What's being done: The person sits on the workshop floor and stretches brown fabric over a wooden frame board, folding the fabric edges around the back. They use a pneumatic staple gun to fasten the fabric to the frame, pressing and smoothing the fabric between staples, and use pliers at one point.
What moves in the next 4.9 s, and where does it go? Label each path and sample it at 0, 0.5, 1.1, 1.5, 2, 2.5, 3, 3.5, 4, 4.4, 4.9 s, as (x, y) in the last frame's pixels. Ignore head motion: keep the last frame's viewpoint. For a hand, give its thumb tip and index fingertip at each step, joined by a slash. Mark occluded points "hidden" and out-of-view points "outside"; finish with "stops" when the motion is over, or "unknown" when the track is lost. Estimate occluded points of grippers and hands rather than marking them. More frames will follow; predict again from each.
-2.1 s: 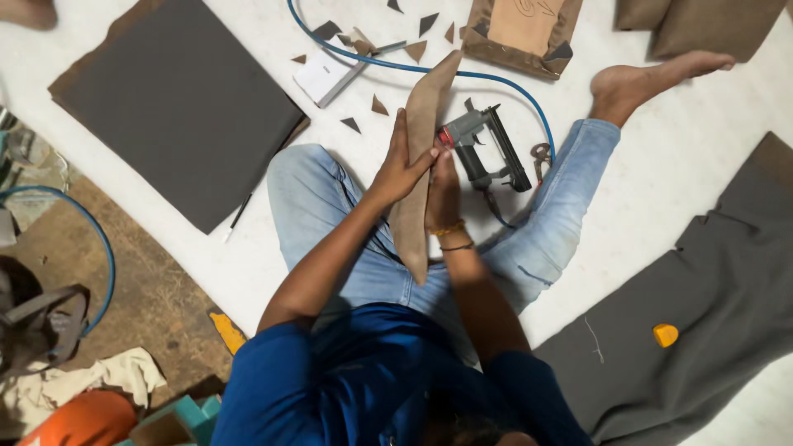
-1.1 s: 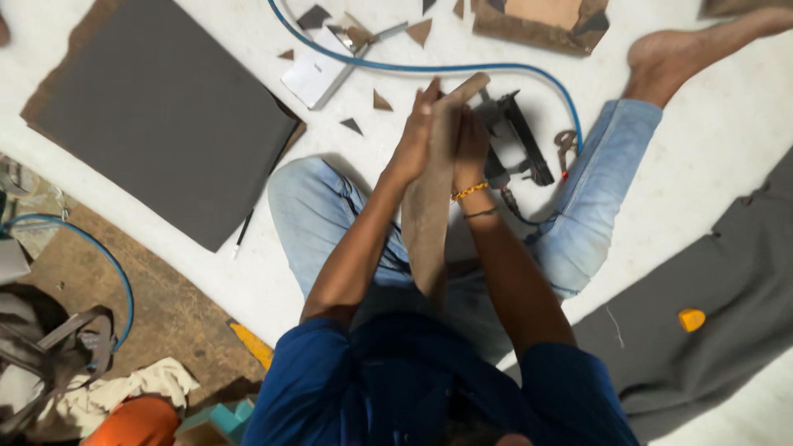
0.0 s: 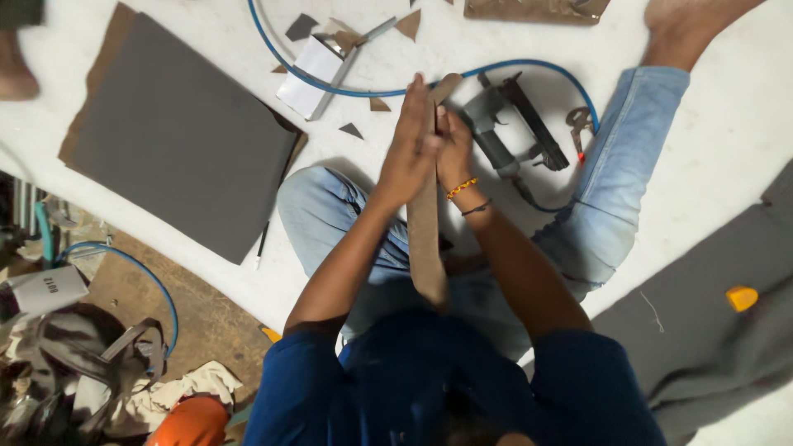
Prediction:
brown fabric-covered board: (425, 192) (420, 188) (390, 199) (395, 188) (393, 178) (388, 184) (393, 183) (412, 166) (428, 174) (430, 175) (452, 190)
gray and red pneumatic staple gun: (509, 124) (509, 124) (509, 124) (503, 121) (508, 107) (447, 100) (459, 84) (509, 118) (518, 133) stops
left hand: (439, 138)/(420, 89) (422, 100)/(415, 67) (375, 145)/(359, 99) (365, 146)/(359, 95) (365, 133)/(371, 80) (362, 144)/(363, 114) (366, 144)/(368, 96) (425, 126)/(385, 65) (438, 186)/(412, 112) (409, 103)/(408, 80) (488, 152)/(482, 100)
right hand: (440, 104)/(424, 112) (439, 101)/(423, 105) (377, 111)/(373, 121) (455, 148)/(477, 127) (480, 137)/(495, 105) (438, 129)/(444, 120) (454, 113)/(460, 89) (484, 143)/(484, 125) (463, 98)/(447, 99) (463, 95)/(442, 101) (459, 123)/(476, 100)

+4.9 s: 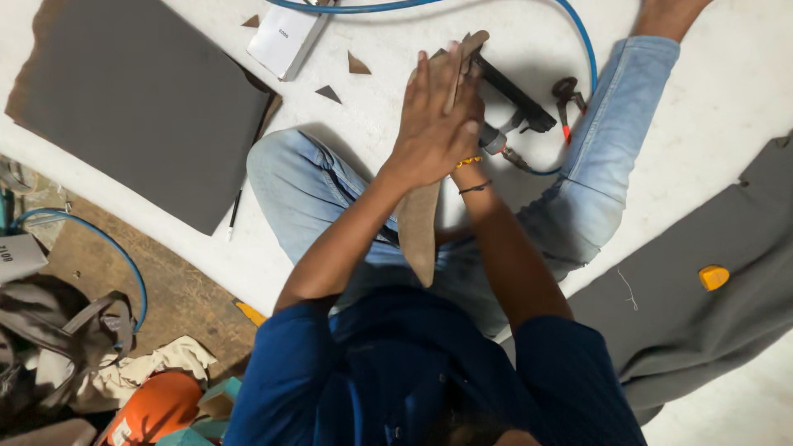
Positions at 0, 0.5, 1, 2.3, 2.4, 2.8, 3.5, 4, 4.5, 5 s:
brown fabric-covered board: (434, 161) (414, 155) (410, 149) (366, 132) (366, 132) (367, 132) (370, 133) (372, 108) (409, 106) (411, 114)
gray and red pneumatic staple gun: (503, 104) (503, 104) (503, 104) (447, 90) (442, 90) (453, 79) (436, 98) (494, 82) (504, 98) (504, 98)
left hand: (472, 121)/(465, 62) (415, 104)/(402, 60) (419, 141)/(422, 82) (355, 112)/(371, 71) (357, 113)/(368, 77) (358, 111)/(377, 63) (369, 111)/(374, 103) (376, 89)/outside (418, 151)/(393, 72) (392, 102)/(395, 64)
right hand: (442, 89)/(460, 66) (443, 78)/(429, 77) (427, 69)/(420, 63) (444, 112)/(447, 95) (441, 113)/(445, 95) (451, 106)/(457, 91) (440, 123)/(445, 108) (474, 104)/(480, 76) (451, 59)/(428, 64) (454, 53)/(423, 49)

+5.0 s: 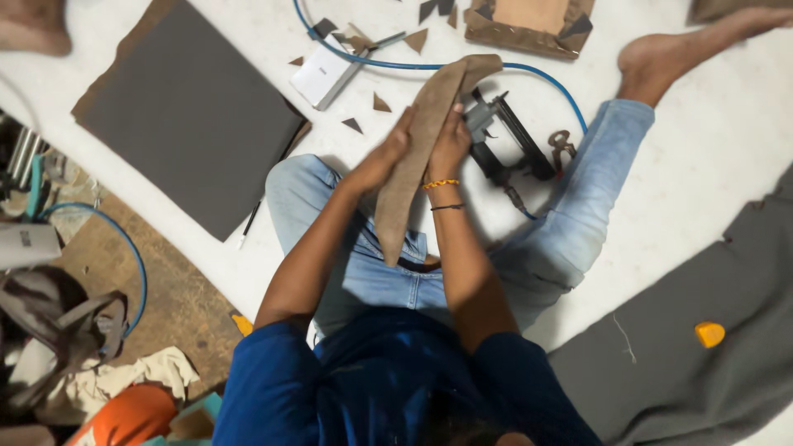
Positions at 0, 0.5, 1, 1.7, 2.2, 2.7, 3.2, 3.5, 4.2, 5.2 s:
brown fabric-covered board: (421, 146) (424, 157) (407, 151) (391, 146) (394, 135) (376, 126) (372, 127) (385, 118) (420, 125) (431, 145)
gray and red pneumatic staple gun: (502, 139) (502, 139) (502, 139) (502, 139) (498, 136) (436, 121) (435, 127) (461, 101) (501, 140) (501, 140)
left hand: (406, 131)/(411, 105) (429, 106)/(428, 76) (402, 91)/(410, 78) (383, 150)/(398, 106) (379, 135)/(403, 91) (358, 123)/(383, 102) (360, 124)/(372, 114) (362, 123)/(395, 88) (413, 135)/(408, 98) (441, 171)/(444, 128)
right hand: (461, 97)/(436, 95) (464, 106)/(438, 108) (447, 98)/(425, 106) (407, 93)/(391, 100) (466, 164)/(479, 145) (422, 153)/(429, 144) (426, 155)/(430, 138) (449, 141)/(466, 121) (434, 134)/(420, 135) (440, 150)/(427, 156)

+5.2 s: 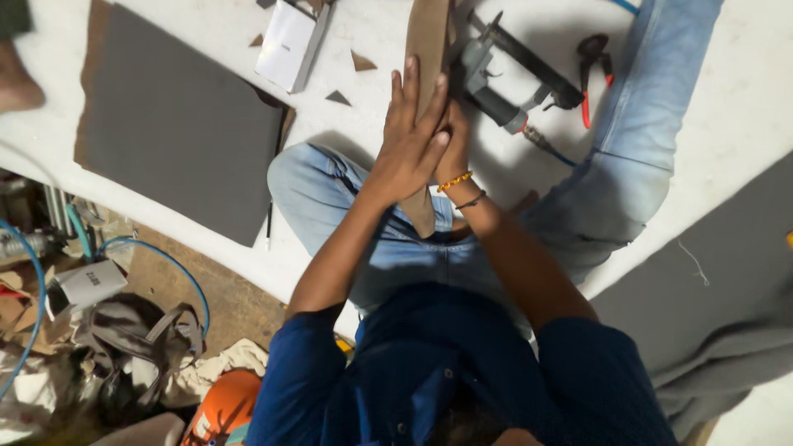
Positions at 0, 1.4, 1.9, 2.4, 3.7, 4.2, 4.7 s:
brown fabric-covered board: (429, 99) (390, 89) (379, 78) (385, 82) (413, 59) (463, 66) (447, 78)
gray and red pneumatic staple gun: (513, 74) (480, 66) (436, 85) (471, 66) (505, 68) (516, 80) (516, 80)
left hand: (444, 134)/(437, 79) (362, 97)/(378, 49) (364, 101)/(373, 86) (357, 99)/(356, 34) (410, 64)/outside (472, 93)/(459, 38) (442, 105)/(431, 50)
right hand: (442, 99)/(430, 106) (471, 97)/(496, 64) (435, 105)/(444, 92) (466, 91)/(473, 79) (475, 93)/(476, 74) (488, 97)/(462, 94) (452, 111)/(450, 105)

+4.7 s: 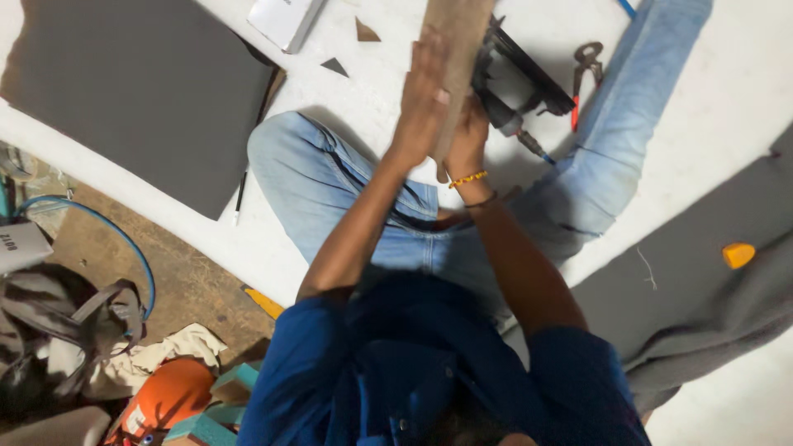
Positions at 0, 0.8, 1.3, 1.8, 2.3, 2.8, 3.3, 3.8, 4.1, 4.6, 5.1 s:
brown fabric-covered board: (451, 64) (439, 67) (434, 51) (422, 43) (405, 52) (397, 47) (397, 53) (397, 44) (416, 42) (425, 48) (436, 75)
gray and red pneumatic staple gun: (517, 77) (517, 77) (517, 77) (517, 77) (497, 71) (455, 132) (436, 146) (512, 50) (517, 65) stops
left hand: (448, 87)/(442, 31) (467, 117)/(466, 58) (404, 40)/outside (420, 119)/(393, 74) (389, 110)/(367, 67) (372, 106)/(348, 60) (383, 104)/(348, 62) (376, 108)/(333, 61) (422, 127)/(378, 77) (401, 33)/(408, 4) (434, 97)/(426, 44)
right hand: (449, 100)/(446, 95) (443, 103)/(441, 84) (444, 85)/(433, 79) (431, 84)/(417, 90) (468, 117)/(484, 92) (454, 162)/(459, 131) (438, 171)/(438, 140) (480, 93)/(499, 73) (444, 73)/(439, 72) (446, 57)/(428, 57) (449, 87)/(431, 79)

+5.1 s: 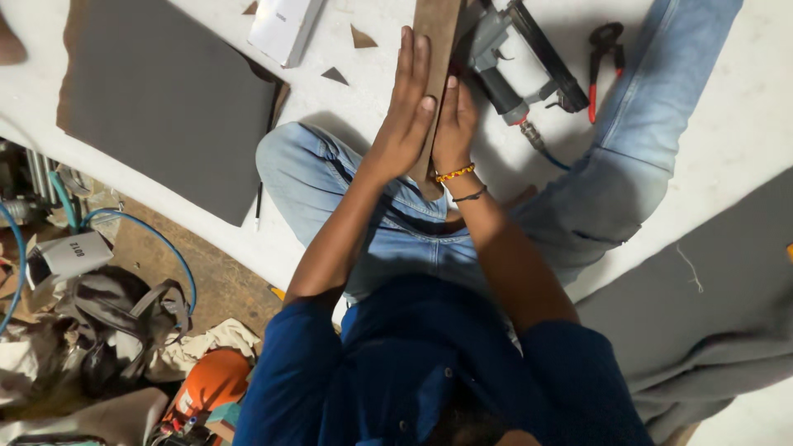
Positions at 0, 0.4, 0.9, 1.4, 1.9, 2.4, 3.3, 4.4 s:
brown fabric-covered board: (436, 74) (414, 62) (396, 72) (393, 65) (394, 73) (398, 71) (392, 58) (476, 48)
gray and red pneumatic staple gun: (522, 62) (522, 62) (516, 50) (443, 115) (449, 114) (434, 131) (507, 44) (563, 68)
left hand: (430, 100)/(419, 46) (424, 104)/(423, 42) (373, 97)/(363, 35) (358, 110)/(351, 38) (370, 117)/(349, 35) (383, 129)/(361, 31) (369, 115)/(339, 70) (465, 154)/(451, 96)
right hand: (453, 84)/(435, 77) (434, 65)/(426, 61) (481, 82)/(489, 55) (445, 136)/(447, 116) (453, 138)/(456, 118) (446, 144)/(446, 123) (473, 97)/(487, 58) (505, 79)/(488, 62)

